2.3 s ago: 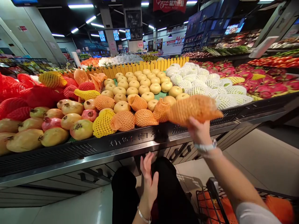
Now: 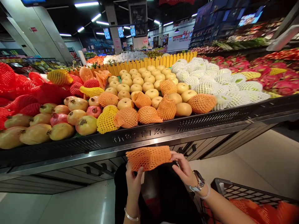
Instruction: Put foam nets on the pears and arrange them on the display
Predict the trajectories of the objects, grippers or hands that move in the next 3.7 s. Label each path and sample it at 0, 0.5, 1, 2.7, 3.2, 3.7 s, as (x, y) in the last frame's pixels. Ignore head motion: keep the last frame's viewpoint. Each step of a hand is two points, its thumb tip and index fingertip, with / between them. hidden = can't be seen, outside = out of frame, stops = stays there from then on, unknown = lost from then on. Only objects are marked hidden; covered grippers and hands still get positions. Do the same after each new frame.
orange foam net: (149, 157) (154, 162) (161, 151) (153, 168) (157, 171) (148, 169)
left hand: (141, 164)/(139, 160) (143, 160)/(143, 158) (170, 172)/(176, 173) unknown
right hand: (173, 164)/(171, 161) (166, 158)/(164, 152) (170, 157)/(165, 149) (176, 161)/(171, 157) (167, 175)/(159, 161) (158, 179)/(153, 157)

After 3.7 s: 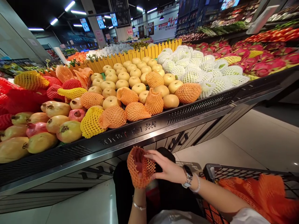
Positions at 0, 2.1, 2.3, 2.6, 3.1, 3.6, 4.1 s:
orange foam net: (141, 167) (141, 169) (140, 170) (145, 164) (158, 153) (151, 153) (159, 159)
yellow pear: (162, 91) hidden hidden hidden (158, 150) (151, 151) (159, 159)
right hand: (151, 175)/(145, 155) (149, 167)/(150, 164) (149, 167)/(150, 163) (157, 151)/(159, 154) (164, 139)/(158, 140) (158, 156)/(161, 141) (167, 147)/(164, 151)

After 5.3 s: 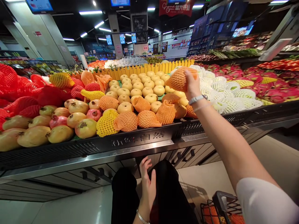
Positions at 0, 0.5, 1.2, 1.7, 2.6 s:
orange foam net: (180, 80) (160, 92) (163, 92) stops
yellow pear: (181, 80) (160, 92) (164, 92) stops
left hand: (151, 170)/(150, 161) (147, 165)/(148, 160) (145, 165)/(147, 162) (148, 161)/(150, 159) (150, 163)/(151, 161)
right hand: (186, 72)/(183, 69) (154, 85)/(157, 87) (187, 79)/(190, 74) outside outside

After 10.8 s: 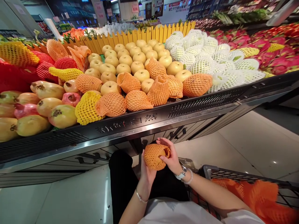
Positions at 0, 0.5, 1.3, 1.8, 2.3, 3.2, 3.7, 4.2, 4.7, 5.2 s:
orange foam net: (156, 156) (159, 150) (153, 148) (167, 58) (166, 63) (164, 71) stops
yellow pear: (155, 156) (161, 149) (157, 146) (168, 58) (166, 63) (164, 71) stops
orange foam net: hidden hidden hidden hidden hidden (252, 184) (277, 181) (179, 151) (151, 140) (148, 146)
left hand: (144, 148)/(153, 146) (152, 153)/(147, 146) (137, 159)/(135, 146) (137, 149)/(139, 145) (136, 146)/(139, 143) (137, 143)/(139, 142) (137, 146)/(139, 143) (147, 154)/(153, 148) (137, 148)/(136, 150) (134, 154)/(133, 150)
right hand: (163, 154)/(163, 138) (167, 140)/(166, 140) (160, 155)/(161, 136) (163, 72)/(168, 49) unknown

